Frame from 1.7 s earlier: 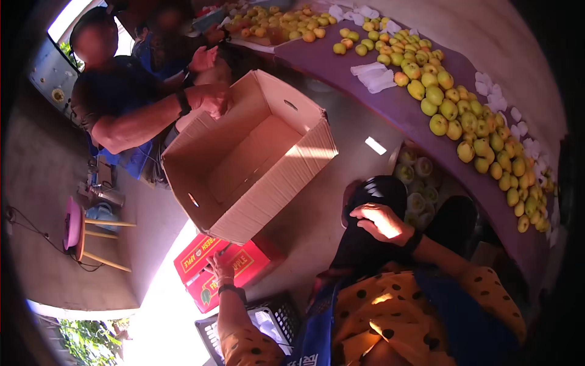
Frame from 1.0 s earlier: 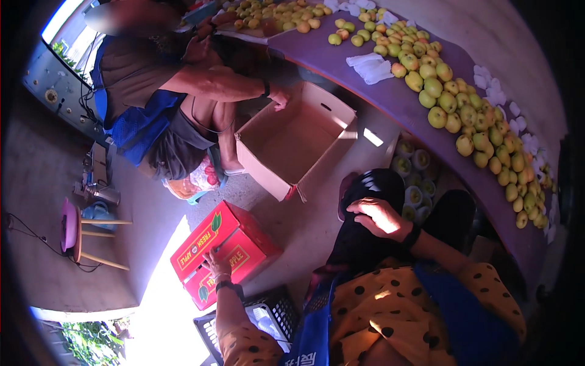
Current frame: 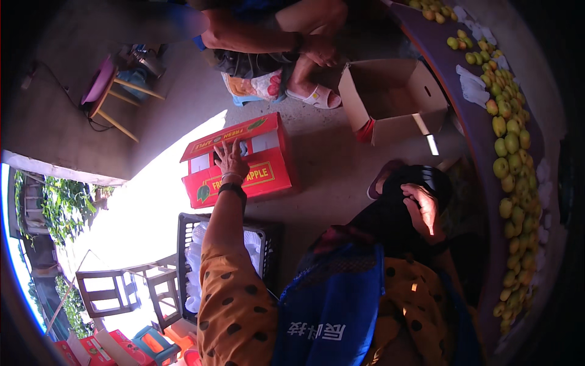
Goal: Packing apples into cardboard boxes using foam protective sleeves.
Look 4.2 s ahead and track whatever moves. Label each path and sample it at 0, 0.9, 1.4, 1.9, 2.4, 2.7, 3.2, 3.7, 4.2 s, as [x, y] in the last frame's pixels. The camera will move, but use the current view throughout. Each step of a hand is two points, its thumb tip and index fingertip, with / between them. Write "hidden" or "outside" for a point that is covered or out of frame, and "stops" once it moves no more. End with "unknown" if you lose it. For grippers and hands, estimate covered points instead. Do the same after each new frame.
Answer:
red Fresh Apple cardboard box: [238, 161] [240, 170] [234, 170] [233, 167] [221, 171] [215, 173] [214, 171] [213, 168] [212, 163]
left hand: [243, 162]/[237, 139] [268, 160]/[254, 147] [271, 159]/[252, 146] [277, 164]/[258, 144] [253, 175]/[236, 155] [248, 181]/[232, 162] [242, 171]/[233, 152] [234, 170]/[237, 150] [201, 241]/[196, 242]
right hand: [409, 200]/[407, 188] [409, 202]/[408, 191] [433, 218]/[432, 207] [443, 231]/[440, 229] [442, 232]/[438, 230] [438, 228]/[434, 228] [435, 235]/[431, 232] [432, 248]/[429, 246] [425, 240]/[422, 238]

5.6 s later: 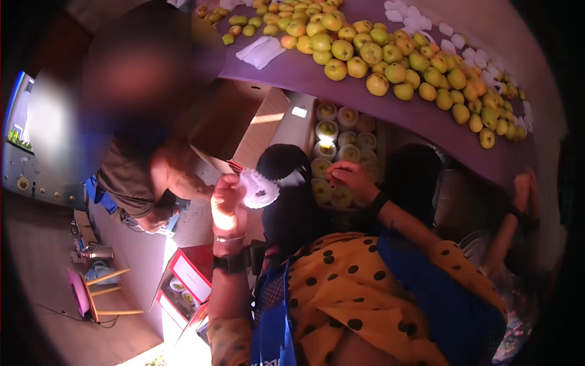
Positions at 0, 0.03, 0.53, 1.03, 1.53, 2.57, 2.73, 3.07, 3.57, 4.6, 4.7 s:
white foam sleeve bunch: [257, 188] [275, 176] [342, 172] [336, 174] [342, 166] [337, 156] [341, 155] [352, 166] [339, 172] [372, 155] [360, 153]
left hand: [243, 194]/[237, 186] [261, 180]/[255, 170] [339, 177]/[336, 167] [331, 176]/[334, 166] [331, 170]/[335, 165] [324, 162]/[325, 148] [329, 164]/[331, 149] [332, 164]/[328, 154] [342, 173]/[339, 160] [352, 153]/[352, 172] [304, 144]/[313, 164]
right hand: [343, 171]/[336, 170] [343, 170]/[336, 169] [346, 177]/[348, 171] [348, 174]/[346, 170] [361, 163]/[357, 159] [358, 164]/[356, 152] [352, 167]/[348, 152] [358, 160]/[353, 154] [333, 191]/[329, 176] [370, 159]/[373, 161] [352, 160]/[355, 162]

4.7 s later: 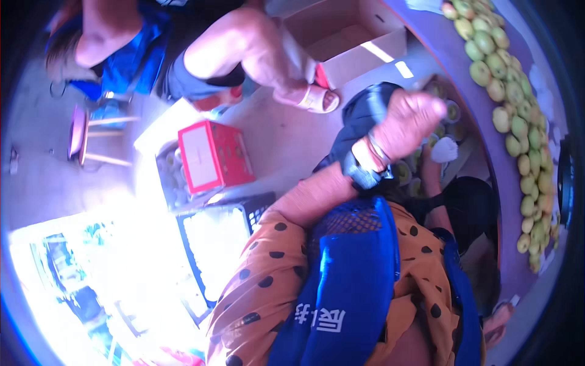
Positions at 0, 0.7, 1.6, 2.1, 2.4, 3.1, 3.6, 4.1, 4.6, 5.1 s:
white foam sleeve bunch: [444, 151] [451, 150] [454, 146] [449, 150] [446, 151] [438, 159] [446, 159] [454, 162] [450, 159] [411, 147]
white foam net sleeve: hidden hidden hidden hidden [240, 203] [408, 148] [405, 148] [416, 152] [402, 147] [397, 137]
left hand: [446, 114]/[434, 137] [236, 217]/[241, 224] [276, 191]/[271, 192] [247, 209]/[243, 204] [238, 202]/[239, 195] [403, 148]/[410, 139] [393, 138]/[399, 131] [400, 144]/[404, 130] [401, 137]/[397, 130] [406, 149]/[410, 137]
right hand: [434, 150]/[435, 154] [431, 147]/[430, 151] [482, 255]/[480, 254] [470, 251]/[469, 250] [453, 226]/[452, 223] [413, 161]/[418, 151] [421, 156]/[424, 150] [432, 154]/[426, 145] [424, 156]/[422, 153] [392, 159]/[398, 140]

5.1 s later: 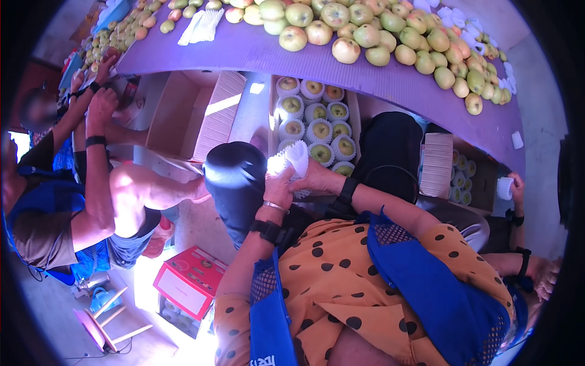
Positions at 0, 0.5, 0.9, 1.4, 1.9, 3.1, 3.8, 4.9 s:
white foam sleeve bunch: [296, 161] [300, 169] [298, 160] [309, 151] [305, 153] [324, 138] [329, 135] [317, 139]
left hand: [294, 167]/[289, 154] [289, 161]/[288, 160] [211, 232]/[228, 237] [249, 284]/[234, 282] [235, 309]/[229, 302] [298, 165]/[301, 149] [298, 161]/[301, 154] [299, 170]/[296, 157]
right hand: [290, 187]/[283, 166] [293, 191]/[286, 178] [296, 176]/[289, 166] [302, 172]/[296, 161] [302, 172]/[298, 160] [312, 164]/[307, 145] [316, 149]/[316, 134] [309, 163]/[306, 142]

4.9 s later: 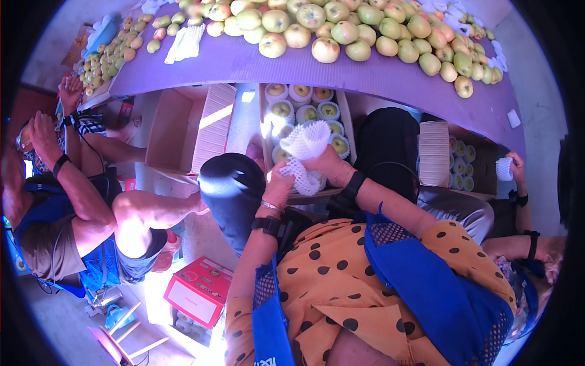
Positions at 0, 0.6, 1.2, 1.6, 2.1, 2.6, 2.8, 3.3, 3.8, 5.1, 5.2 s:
white foam sleeve bunch: [307, 142] [315, 139] [303, 143] [323, 134] [322, 129] [308, 140] [310, 140] [301, 149] [287, 164] [300, 148] [299, 146]
white foam net sleeve: [301, 178] [281, 169] [298, 176] [292, 161] [291, 176] [292, 164] [288, 160] [276, 172] hidden hidden hidden
left hand: [293, 174]/[289, 162] [273, 162]/[265, 165] [285, 168]/[282, 166] [292, 173]/[275, 149] [279, 165]/[271, 158] [270, 161]/[273, 155] [289, 168]/[287, 168] [278, 165]/[278, 154] [285, 169]/[283, 160] [227, 331]/[236, 330] [241, 325]/[247, 326]
right hand: [302, 166]/[297, 145] [308, 159]/[305, 143] [302, 162]/[302, 146] [312, 154]/[309, 148] [312, 152]/[309, 136] [300, 165]/[293, 149] [301, 160]/[295, 148] [299, 171]/[291, 157] [288, 189]/[280, 169] [304, 170]/[295, 158] [305, 167]/[296, 156]

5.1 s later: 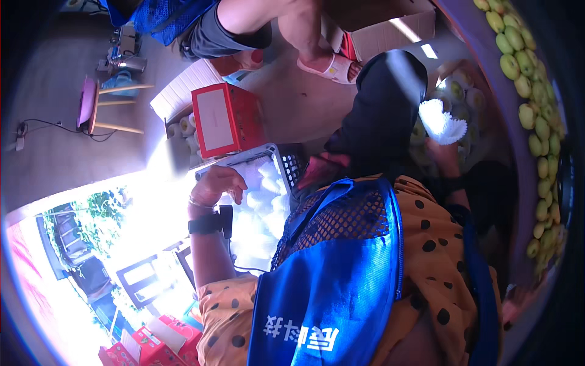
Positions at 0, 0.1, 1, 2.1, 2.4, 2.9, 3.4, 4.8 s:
white foam sleeve bunch: [442, 124] [441, 121] [441, 121] [453, 132] [456, 140] [461, 137] [461, 140] [448, 134]
white foam net sleeve: hidden hidden [271, 202] [401, 108] [431, 115] [434, 127] [431, 128] hidden
left hand: [232, 180]/[241, 187] [239, 186]/[242, 191] [268, 201]/[266, 191] [401, 109]/[405, 89] [435, 120]/[436, 107] [436, 128]/[432, 115] [422, 116]/[424, 110] [431, 131]/[433, 128]
right hand: [426, 139]/[430, 123] [427, 138]/[430, 123] [433, 131]/[434, 121] [433, 145]/[426, 130] [435, 146]/[431, 137] [443, 139]/[451, 127] [440, 138]/[452, 128] [438, 143]/[447, 122]

